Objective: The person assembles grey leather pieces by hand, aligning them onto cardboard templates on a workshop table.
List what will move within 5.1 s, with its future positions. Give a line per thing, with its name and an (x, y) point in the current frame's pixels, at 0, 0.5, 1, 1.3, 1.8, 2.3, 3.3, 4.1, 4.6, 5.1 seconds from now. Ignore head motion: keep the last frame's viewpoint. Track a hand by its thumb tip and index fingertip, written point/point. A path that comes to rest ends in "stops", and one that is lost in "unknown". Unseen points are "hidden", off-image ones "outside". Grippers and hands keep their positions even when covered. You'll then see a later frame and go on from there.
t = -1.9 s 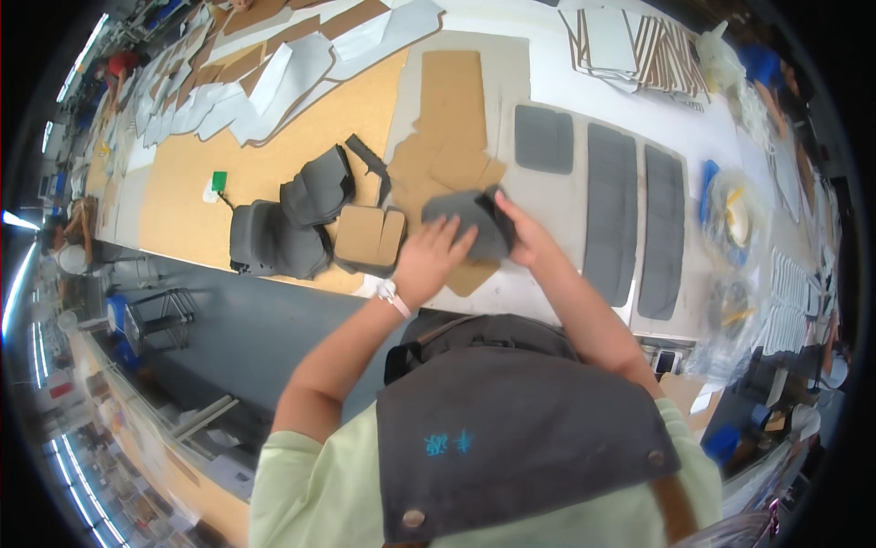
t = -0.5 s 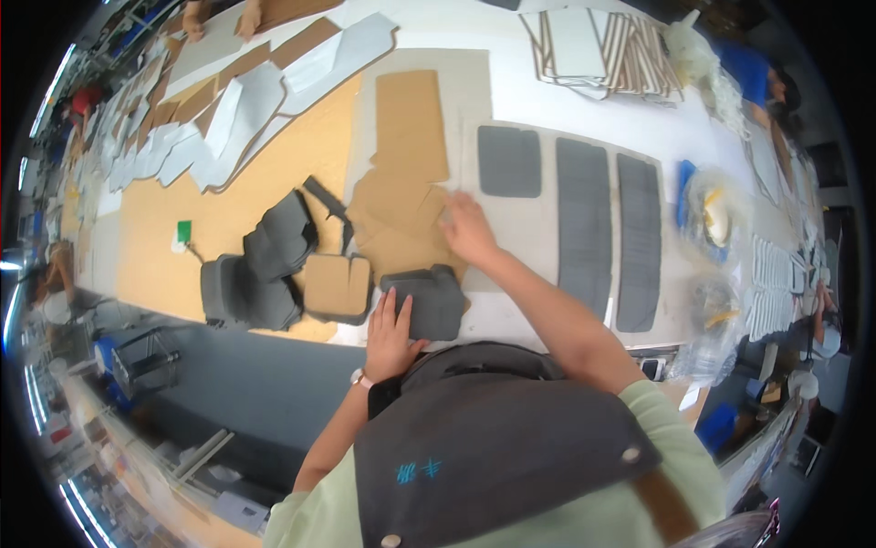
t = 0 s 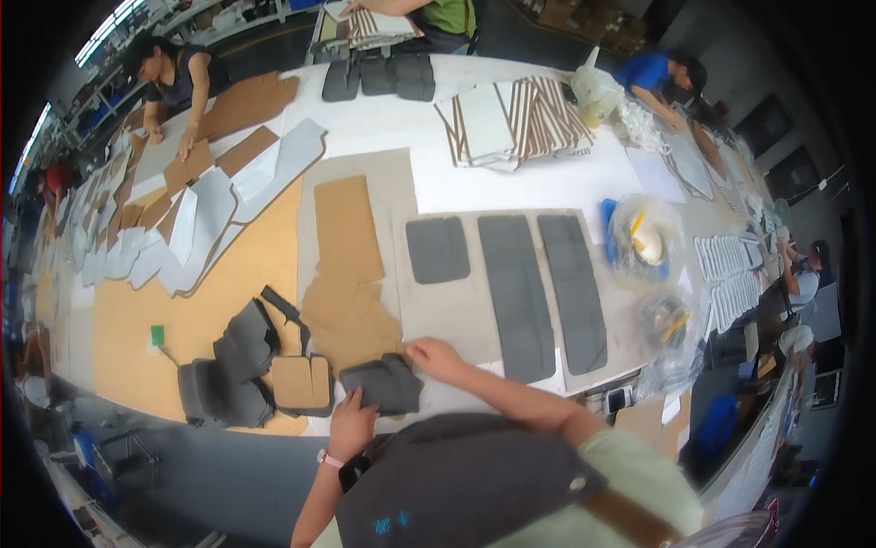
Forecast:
large brown cardboard sheet: (348, 230) (348, 230) (348, 230) (348, 230) (348, 230) (348, 230) (348, 230) (304, 198) (434, 259) (554, 291)
notched grey leather piece: hidden (396, 383) (428, 369) (434, 346) (438, 292) (438, 265) stops
left hand: (377, 419)/(376, 408) (380, 402)/(389, 393) (401, 379)/(402, 373) (398, 347)/(416, 355) (413, 309)/(416, 299) (419, 275)/(417, 268) (414, 276)/(411, 267) (293, 240)/(289, 241) (415, 322)/(391, 296) (530, 324)/(524, 294)
right hand: (407, 355)/(412, 354) (417, 371)/(409, 396) (439, 366)/(433, 363) (442, 349)/(432, 343) (465, 302)/(470, 283) (463, 280)/(471, 270) (462, 278)/(464, 265) (453, 343)/(452, 326) (493, 330)/(473, 323) (576, 355)/(574, 347)

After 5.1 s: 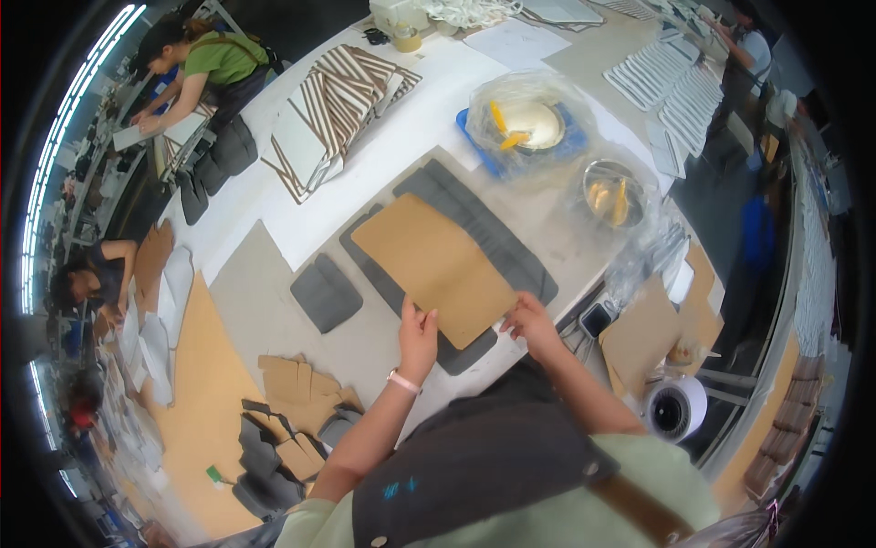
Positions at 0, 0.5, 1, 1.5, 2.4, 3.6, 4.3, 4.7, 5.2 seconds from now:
stack of grey leather pieces: (339, 427) hidden hidden hidden hidden (349, 431) (361, 429) stops
large brown cardboard sheet: (434, 267) (439, 219) (445, 231) stops
notched grey leather piece: hidden hidden hidden hidden hidden (353, 428) (362, 423) (361, 410) (345, 376)
left hand: (435, 311)/(413, 286) (436, 272)/(410, 254) (438, 276)/(412, 261) (437, 278)/(407, 262) (431, 276)/(404, 262) (375, 450)/(350, 438) (372, 453)/(371, 449) (366, 441)/(366, 436) (350, 408)/(352, 405)
right hand: (510, 308)/(505, 300) (505, 252)/(502, 252) (503, 261)/(502, 261) (502, 267)/(505, 252) (498, 267)/(498, 253) (389, 419)/(395, 411) (395, 418)/(406, 410) (388, 390)/(395, 385) (374, 371)/(374, 357)

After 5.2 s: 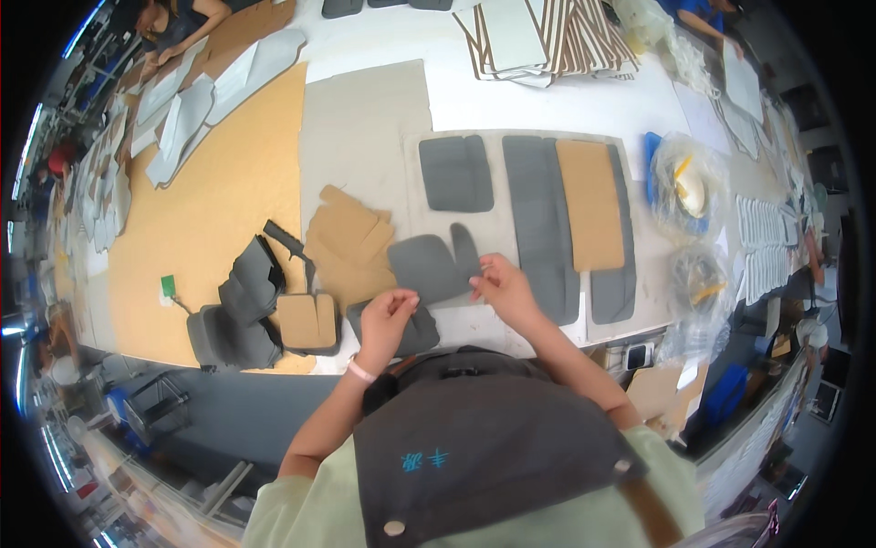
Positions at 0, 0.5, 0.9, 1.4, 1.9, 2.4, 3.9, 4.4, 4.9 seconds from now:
notched grey leather piece: (434, 266) (458, 195) (458, 197) (458, 195) stops
notched grey leather piece: hidden hidden hidden hidden hidden hidden (403, 329) (405, 330) (428, 260)
left hand: (412, 301)/(412, 298) (439, 217)/(432, 202) (436, 220)/(425, 203) (436, 220)/(425, 204) (436, 218)/(425, 204) (432, 213)/(427, 200) (395, 347)/(373, 322) (396, 347)/(374, 330) (407, 283)/(398, 265)
right hand: (473, 281)/(477, 266) (487, 213)/(496, 208) (487, 218)/(493, 210) (489, 217)/(493, 208) (489, 216)/(492, 208) (464, 223)/(468, 197) (443, 347)/(456, 341) (443, 348)/(453, 343) (472, 271)/(470, 264)

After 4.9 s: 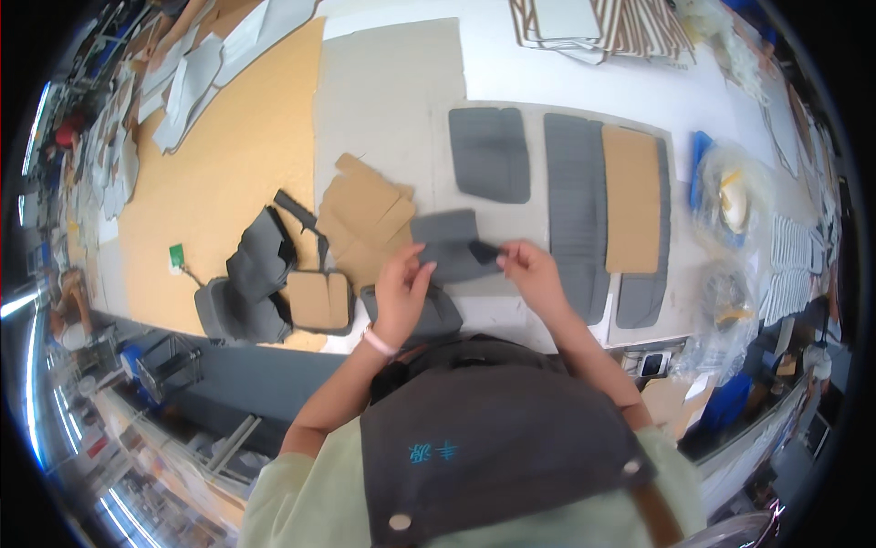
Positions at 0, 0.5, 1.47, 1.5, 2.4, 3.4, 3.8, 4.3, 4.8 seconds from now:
stack of grey leather pieces: (427, 312) (427, 312) (427, 312) (427, 312) (407, 317) (411, 318) (410, 318) stops
notched grey leather piece: (453, 247) (492, 176) (492, 171) (497, 171) (489, 178) stops
left hand: (428, 268)/(420, 248) (466, 192)/(462, 181) (457, 195)/(453, 183) (456, 194)/(452, 183) (393, 318)/(388, 299) (394, 343)/(398, 331) stops
right hand: (499, 261)/(499, 252) (522, 205)/(531, 201) (529, 204)/(535, 200) (534, 203)/(541, 200) (431, 322)/(430, 301) (445, 286)/(448, 282) (447, 293)/(439, 289) (436, 303)/(436, 285) (447, 301)/(451, 295)

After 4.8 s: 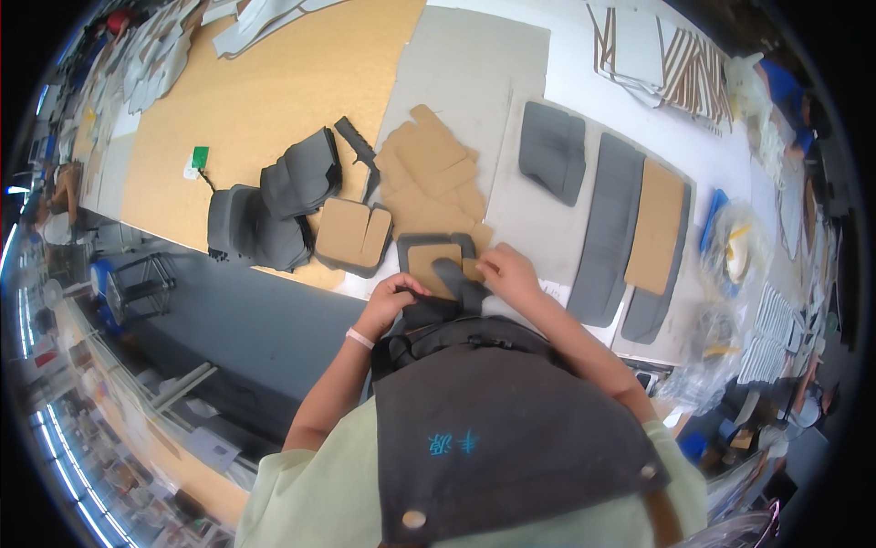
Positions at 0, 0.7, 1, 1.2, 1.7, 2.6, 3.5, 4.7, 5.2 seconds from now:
notched grey leather piece: hidden (442, 280) (434, 271) (451, 270) (446, 258) (507, 272) (558, 179) (544, 181) (541, 178)
left hand: (412, 302)/(419, 293) (419, 281)/(419, 259) (401, 274)/(392, 243) (440, 309)/(441, 280) (434, 309)/(431, 302) (485, 291)/(486, 284) (534, 199)/(538, 185) (522, 190)/(525, 178) (520, 191)/(519, 181)
right hand: (481, 270)/(485, 265) (482, 228)/(492, 231) (466, 273)/(482, 272) (480, 286)/(495, 286) (475, 296)/(491, 297) (525, 282)/(523, 269) (586, 212)/(596, 202) (566, 218)/(567, 203) (553, 201)/(560, 182)

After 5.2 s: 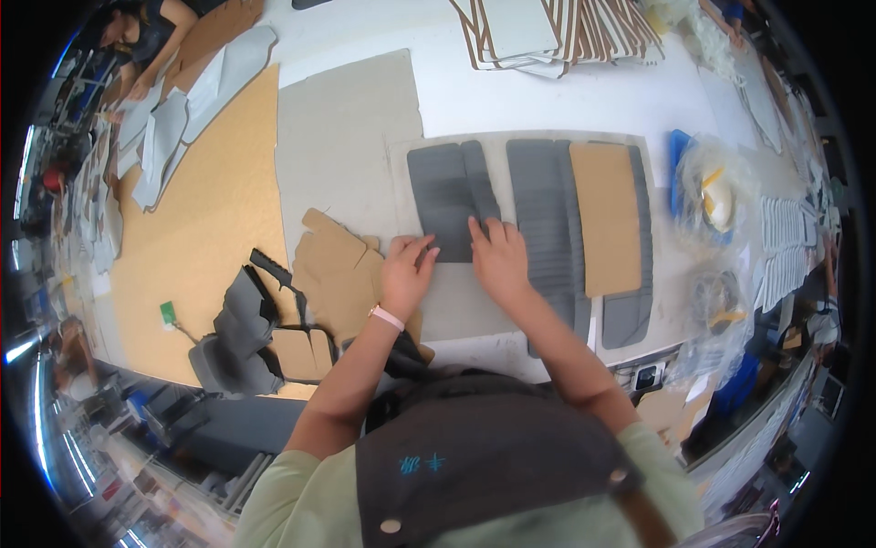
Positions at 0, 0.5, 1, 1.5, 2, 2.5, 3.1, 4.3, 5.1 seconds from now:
left hand: (436, 253)/(432, 241) (427, 240)/(426, 222) (425, 232)/(429, 212) (423, 228)/(427, 209) (425, 231)/(426, 213) (429, 227)/(434, 211) (426, 224)/(434, 210) (421, 211)/(422, 198) (418, 198)/(420, 191)
right hand: (475, 247)/(475, 223) (465, 245)/(467, 219) (464, 246)/(465, 219) (464, 244)/(465, 218) (465, 244)/(466, 217) (490, 233)/(493, 210) (477, 241)/(476, 216) (469, 239)/(471, 211) (448, 239)/(459, 199)

